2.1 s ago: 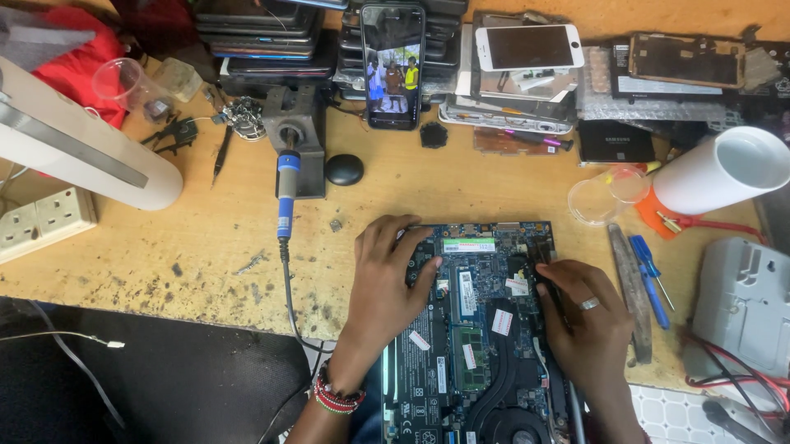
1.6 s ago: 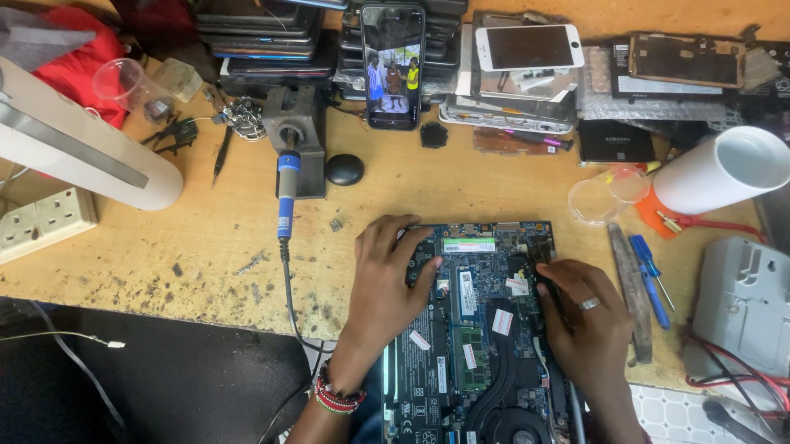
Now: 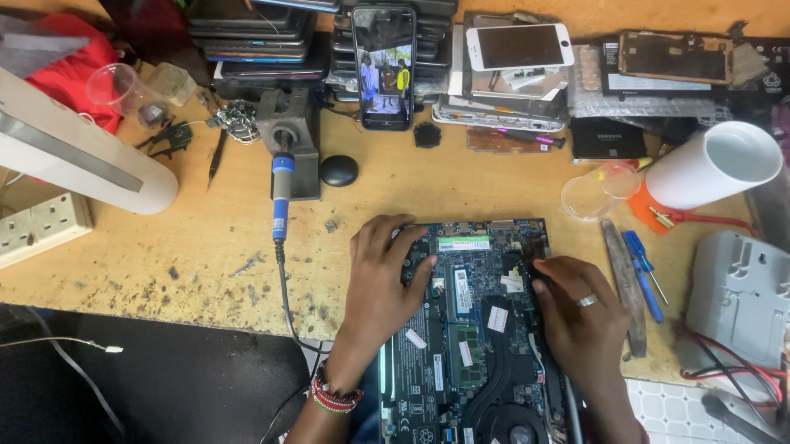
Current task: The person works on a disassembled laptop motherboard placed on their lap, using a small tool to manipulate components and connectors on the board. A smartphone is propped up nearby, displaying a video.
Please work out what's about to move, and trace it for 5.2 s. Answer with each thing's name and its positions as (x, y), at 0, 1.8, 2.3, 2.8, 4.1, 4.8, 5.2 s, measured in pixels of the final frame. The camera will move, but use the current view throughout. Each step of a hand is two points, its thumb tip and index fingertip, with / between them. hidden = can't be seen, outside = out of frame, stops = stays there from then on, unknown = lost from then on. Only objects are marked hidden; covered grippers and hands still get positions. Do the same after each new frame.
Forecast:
black tweezers: hidden hidden hidden (704, 395) (608, 299) (577, 310) (578, 307)
left hand: (432, 258)/(425, 229) (445, 266)/(441, 240) (447, 271)/(442, 245) stops
right hand: (538, 285)/(541, 264) outside unknown

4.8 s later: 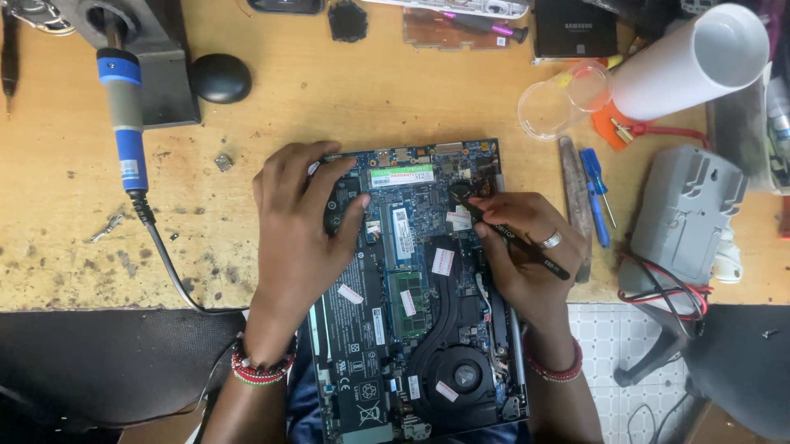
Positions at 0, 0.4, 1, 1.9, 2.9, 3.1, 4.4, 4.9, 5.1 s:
black tweezers: (518, 242) (519, 237) (515, 238) (506, 246) (506, 253) (500, 243) (502, 222) stops
right hand: (475, 230)/(486, 221) (475, 231)/(489, 222) (472, 232)/(487, 224) (466, 240)/(470, 222) (470, 233)/(479, 224) (475, 227)/(479, 219) (482, 222)/(484, 198) stops

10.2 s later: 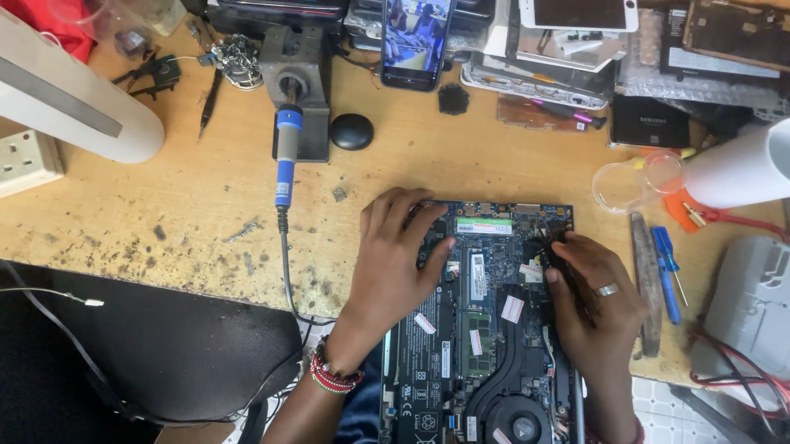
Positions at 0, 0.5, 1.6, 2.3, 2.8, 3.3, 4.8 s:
black tweezers: (570, 273) (570, 274) (570, 274) (569, 274) (581, 277) (566, 304) (557, 305)
right hand: (550, 275)/(556, 249) (552, 274)/(557, 248) (551, 275)/(555, 251) (549, 275)/(555, 252) (559, 266)/(563, 250) (533, 285)/(535, 281) (524, 296)/(526, 288)

